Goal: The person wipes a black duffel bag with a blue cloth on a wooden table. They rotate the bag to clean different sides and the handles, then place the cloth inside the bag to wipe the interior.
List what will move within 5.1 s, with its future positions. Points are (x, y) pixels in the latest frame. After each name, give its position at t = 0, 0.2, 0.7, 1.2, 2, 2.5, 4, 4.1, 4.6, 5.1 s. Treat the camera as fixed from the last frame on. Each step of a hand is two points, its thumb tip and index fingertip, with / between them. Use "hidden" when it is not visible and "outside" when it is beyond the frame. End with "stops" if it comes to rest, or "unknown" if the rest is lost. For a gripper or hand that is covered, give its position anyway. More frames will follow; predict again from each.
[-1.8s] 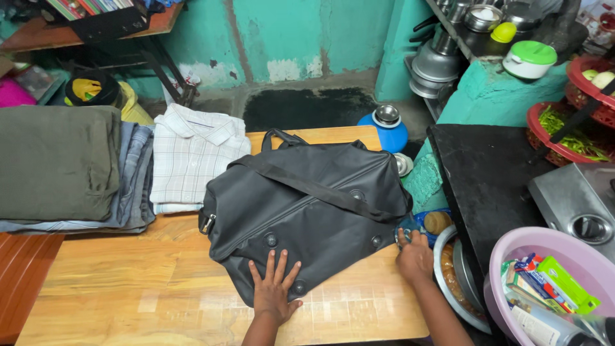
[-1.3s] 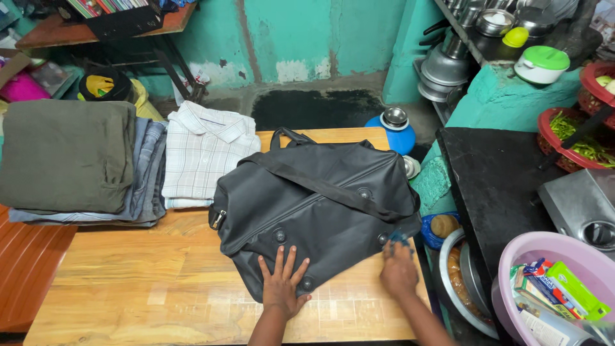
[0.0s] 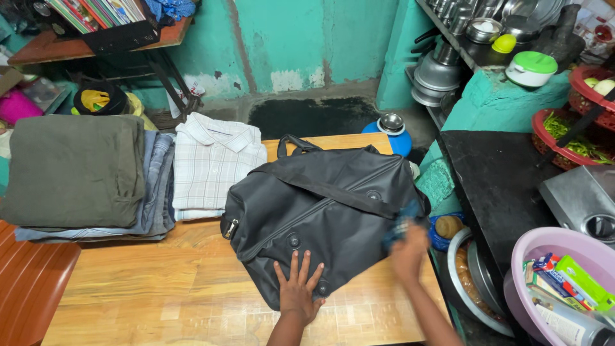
blue cloth: (404, 223) (340, 249) (398, 214) (425, 202) (398, 170) (409, 210) (409, 224) (415, 223) (412, 214) (397, 242)
right hand: (398, 244)/(403, 223) (347, 278)/(334, 251) (393, 235)/(388, 216) (417, 224)/(413, 200) (410, 183)/(400, 156) (415, 205)/(414, 203) (417, 240)/(403, 224) (422, 242)/(406, 227) (410, 229)/(405, 217) (396, 262)/(386, 254)

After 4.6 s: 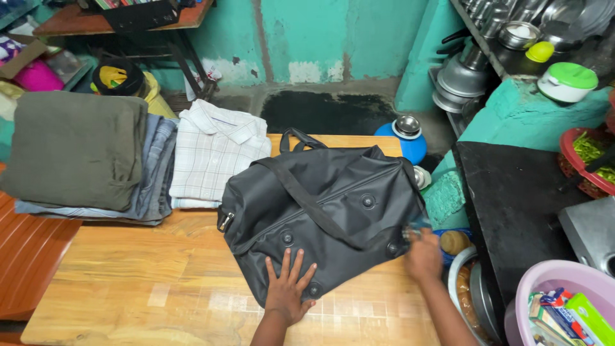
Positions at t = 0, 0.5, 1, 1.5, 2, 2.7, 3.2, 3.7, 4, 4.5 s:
black duffel bag: (320, 217) (321, 214) (300, 222) (285, 225) (312, 217) (338, 233) (345, 231) (341, 224) (333, 233) (335, 229)
blue cloth: (415, 230) (395, 257) (352, 244) (352, 224) (465, 263) (457, 258) (449, 267) (413, 288) (419, 267) (442, 272)
left hand: (315, 302)/(314, 263) (315, 303)/(316, 263) (256, 262)/(230, 230) (253, 263)/(236, 245) (222, 251)/(218, 237) (216, 240)/(215, 221) (234, 222)/(219, 220) (244, 215)/(234, 220) (250, 248)/(242, 241) (250, 244)/(246, 237)
right hand: (410, 245)/(407, 232) (392, 278)/(382, 267) (350, 235)/(372, 210) (352, 202)/(369, 206) (512, 239)/(542, 227) (453, 239)/(502, 235) (461, 251)/(480, 247) (425, 265)/(446, 264) (418, 241)/(442, 218) (429, 247)/(440, 223)

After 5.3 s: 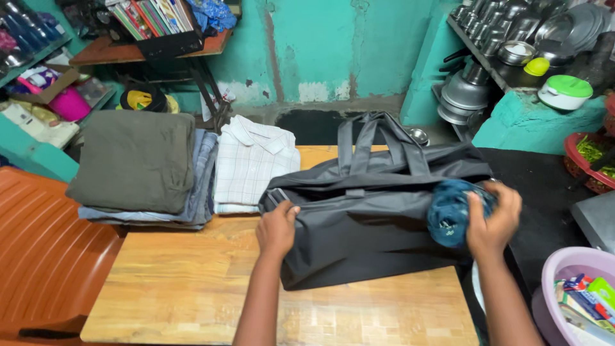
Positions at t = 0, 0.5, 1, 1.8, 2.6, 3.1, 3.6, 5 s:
blue cloth: (454, 212) (308, 221) (372, 221) (435, 195) (394, 187) (359, 221) (340, 231) (432, 212)
left hand: (297, 207)/(292, 205) (299, 199)/(297, 197) (305, 202)/(299, 197) (346, 223)/(331, 193) (347, 220)/(340, 210) (344, 211)/(336, 225) (340, 208)/(332, 226) (344, 238)/(334, 215)
right hand: (472, 197)/(486, 191) (306, 243)/(307, 215) (373, 213)/(389, 212) (432, 185)/(441, 187) (400, 192)/(392, 171) (361, 234)/(359, 223) (337, 247)/(340, 230) (437, 212)/(441, 200)

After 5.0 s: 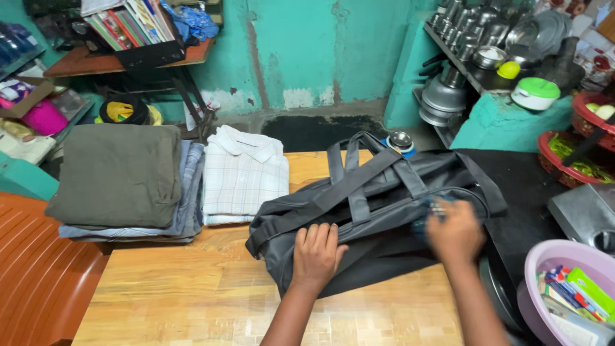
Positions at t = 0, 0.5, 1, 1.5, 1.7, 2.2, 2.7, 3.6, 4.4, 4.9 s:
black duffel bag: (370, 219) (379, 223) (369, 225) (376, 229) (364, 231) (367, 228) (373, 227) (374, 225) (361, 227) (367, 227)
blue cloth: (430, 217) (402, 201) (279, 240) (365, 197) (355, 195) (334, 234) (431, 211) (424, 223) (370, 239) (376, 233)
left hand: (346, 247)/(335, 225) (293, 240)/(276, 224) (274, 246)/(265, 232) (243, 237)/(228, 229) (238, 233)/(224, 222) (316, 239)/(311, 236) (271, 220)/(272, 217) (369, 247)/(374, 236) (349, 263)/(352, 251) (348, 268)/(351, 257)
right hand: (435, 217)/(439, 205) (403, 203)/(411, 191) (278, 254)/(277, 233) (370, 206)/(367, 183) (358, 205)/(362, 184) (341, 244)/(341, 223) (433, 220)/(440, 207) (429, 232)/(432, 213) (372, 261)/(367, 248) (381, 238)/(383, 231)

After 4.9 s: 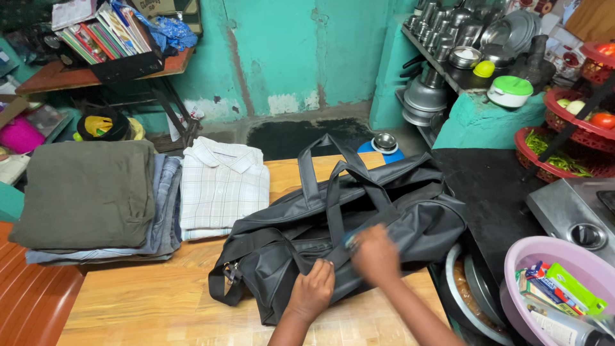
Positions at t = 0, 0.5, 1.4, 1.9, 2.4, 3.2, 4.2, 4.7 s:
black duffel bag: (344, 235) (344, 238) (333, 242) (326, 238) (325, 243) (327, 232) (319, 230) (320, 235)
blue cloth: (354, 241) (399, 213) (375, 227) (444, 223) (425, 231) (444, 195) (373, 224) (392, 261)
left hand: (326, 279)/(329, 268) (329, 286)/(330, 282) (316, 276)/(316, 268) (294, 251)/(296, 242) (304, 255)/(291, 224) (270, 236)/(258, 242) (262, 234)/(254, 235) (256, 238)/(249, 237)
right hand: (359, 247)/(360, 240) (395, 229)/(395, 223) (373, 253)/(370, 226) (449, 227)/(457, 210) (427, 235)/(439, 213) (448, 200)/(459, 183) (358, 232)/(366, 221) (383, 268)/(387, 260)

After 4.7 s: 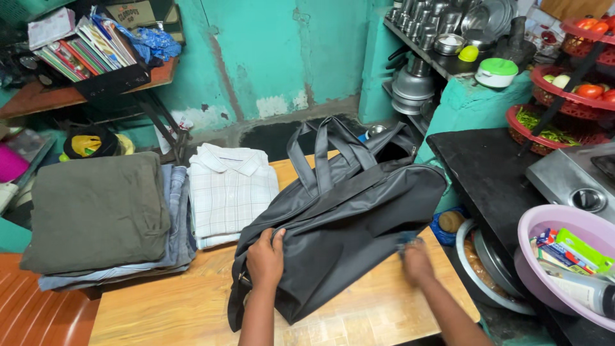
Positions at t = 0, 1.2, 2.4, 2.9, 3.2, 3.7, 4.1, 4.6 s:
black duffel bag: (341, 221) (348, 212) (345, 213) (350, 210) (340, 209) (346, 215) stops
blue cloth: (407, 241) (336, 270) (412, 232) (330, 185) (368, 177) (291, 209) (330, 204) (320, 221)
left hand: (282, 230)/(273, 230) (286, 229)/(275, 231) (288, 235)/(277, 238) (311, 231)/(286, 201) (306, 238)/(292, 211) (300, 246)/(296, 227) (298, 255)/(299, 232) (299, 257)/(301, 235)
right hand: (400, 249)/(402, 241) (342, 290)/(328, 277) (412, 243)/(404, 231) (343, 209)/(330, 193) (376, 200)/(368, 190) (310, 224)/(304, 216) (359, 200)/(349, 190) (321, 212)/(331, 190)

